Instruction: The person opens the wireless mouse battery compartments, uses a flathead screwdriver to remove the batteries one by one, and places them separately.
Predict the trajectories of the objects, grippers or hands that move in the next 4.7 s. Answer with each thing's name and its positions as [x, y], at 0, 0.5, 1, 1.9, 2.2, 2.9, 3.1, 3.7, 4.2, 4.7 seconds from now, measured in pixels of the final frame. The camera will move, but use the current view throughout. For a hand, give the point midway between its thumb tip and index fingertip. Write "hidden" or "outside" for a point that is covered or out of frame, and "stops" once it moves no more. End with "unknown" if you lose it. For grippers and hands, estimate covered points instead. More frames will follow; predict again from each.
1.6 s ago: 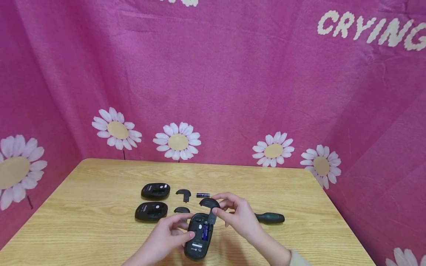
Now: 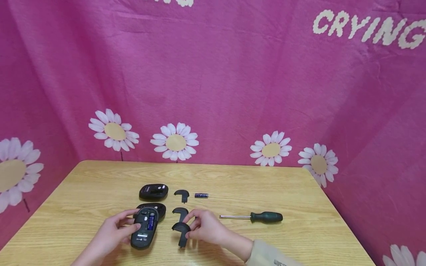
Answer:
black wireless mouse: [144, 228] [145, 227] [145, 227] [145, 226] [147, 225] [156, 224] [163, 224] [181, 226] [187, 232] [193, 235]
black battery cover: [182, 231] [181, 236] [179, 234] [177, 239] stops
blue AA battery: [151, 222] [152, 221] [152, 221] [152, 219] [154, 218] [164, 218] [171, 218] [189, 223] [195, 234] [200, 238]
left hand: [146, 214] [147, 213] [147, 213] [147, 211] [149, 210] [158, 209] [164, 209] [183, 209] [194, 213] [199, 216]
right hand: [189, 226] [188, 231] [188, 229] [190, 226] [197, 215] [208, 200] [209, 198] [206, 205] [204, 212] [203, 219]

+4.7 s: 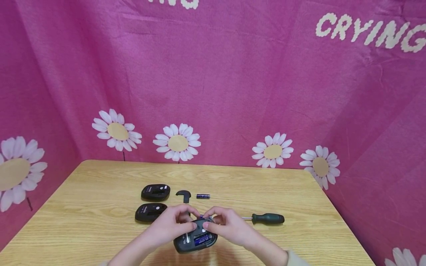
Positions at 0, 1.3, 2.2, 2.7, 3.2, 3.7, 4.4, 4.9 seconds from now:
black wireless mouse: [195, 236] [206, 223] [201, 221] [190, 219] [183, 216] stops
blue AA battery: [202, 239] [214, 228] [208, 226] [196, 223] [189, 221] stops
left hand: [202, 217] [208, 218] [203, 216] [192, 213] [185, 212] stops
right hand: [206, 219] [218, 209] [225, 204] [239, 201] [251, 205] [258, 212] [261, 215] [259, 216]

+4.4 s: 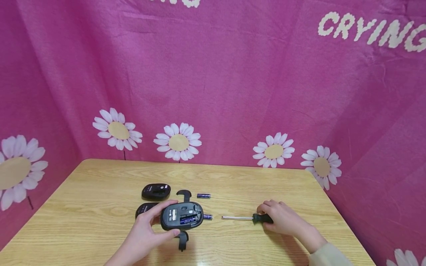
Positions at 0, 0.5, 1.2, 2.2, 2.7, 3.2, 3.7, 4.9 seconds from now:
green-handled flathead screwdriver: [255, 218] [255, 218] [255, 214] [252, 202] [247, 205] [250, 211] [244, 209] [230, 210]
left hand: [184, 211] [184, 211] [183, 211] [185, 210] [186, 211] [188, 212] [188, 214] [193, 218]
right hand: [261, 216] [260, 216] [259, 214] [259, 201] [254, 205] [250, 211] [248, 212] [241, 216]

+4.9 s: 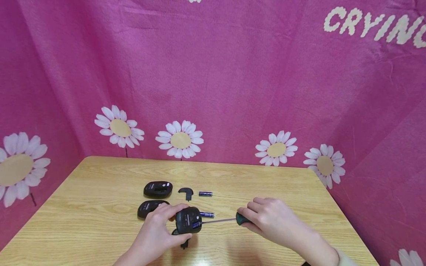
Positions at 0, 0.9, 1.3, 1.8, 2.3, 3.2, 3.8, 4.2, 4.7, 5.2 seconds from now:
black wireless mouse: [188, 220] [187, 219] [187, 218] [188, 216] [187, 215] [182, 213] stops
green-handled flathead screwdriver: [239, 218] [247, 220] [244, 221] [239, 223] [239, 220] hidden [262, 203] stops
blue AA battery: [196, 225] [195, 223] [193, 222] [192, 219] [191, 217] [186, 216] stops
left hand: [195, 217] [190, 213] [189, 212] [188, 211] [187, 209] [182, 208] stops
right hand: [243, 215] [250, 213] [249, 214] [244, 217] [245, 214] [253, 201] [257, 196] [257, 197] [258, 200] [262, 198]

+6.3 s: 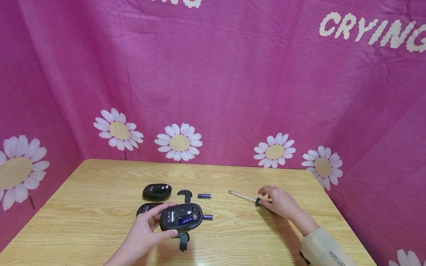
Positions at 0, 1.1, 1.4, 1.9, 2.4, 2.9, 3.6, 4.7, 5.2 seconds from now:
black wireless mouse: [181, 217] [183, 218] [185, 219] [189, 222] [194, 224] [195, 225] [189, 222] [159, 229] [149, 237]
blue AA battery: [186, 219] [189, 220] [191, 222] [195, 224] [200, 228] [202, 229] [202, 226] [208, 228] [208, 235]
left hand: [182, 212] [185, 211] [186, 213] [190, 215] [194, 217] [195, 218] [191, 217] [162, 224] [154, 234]
right hand: [260, 195] [247, 189] [236, 195] [217, 208] [208, 222] [210, 224] [213, 219] [216, 224] [217, 230]

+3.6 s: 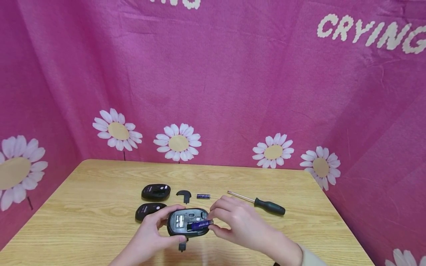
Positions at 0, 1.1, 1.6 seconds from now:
black wireless mouse: [188, 222] [158, 229] [148, 238]
blue AA battery: [201, 225] [207, 228] [207, 235]
left hand: [190, 217] [161, 225] [153, 234]
right hand: [212, 219] [215, 224] [216, 230]

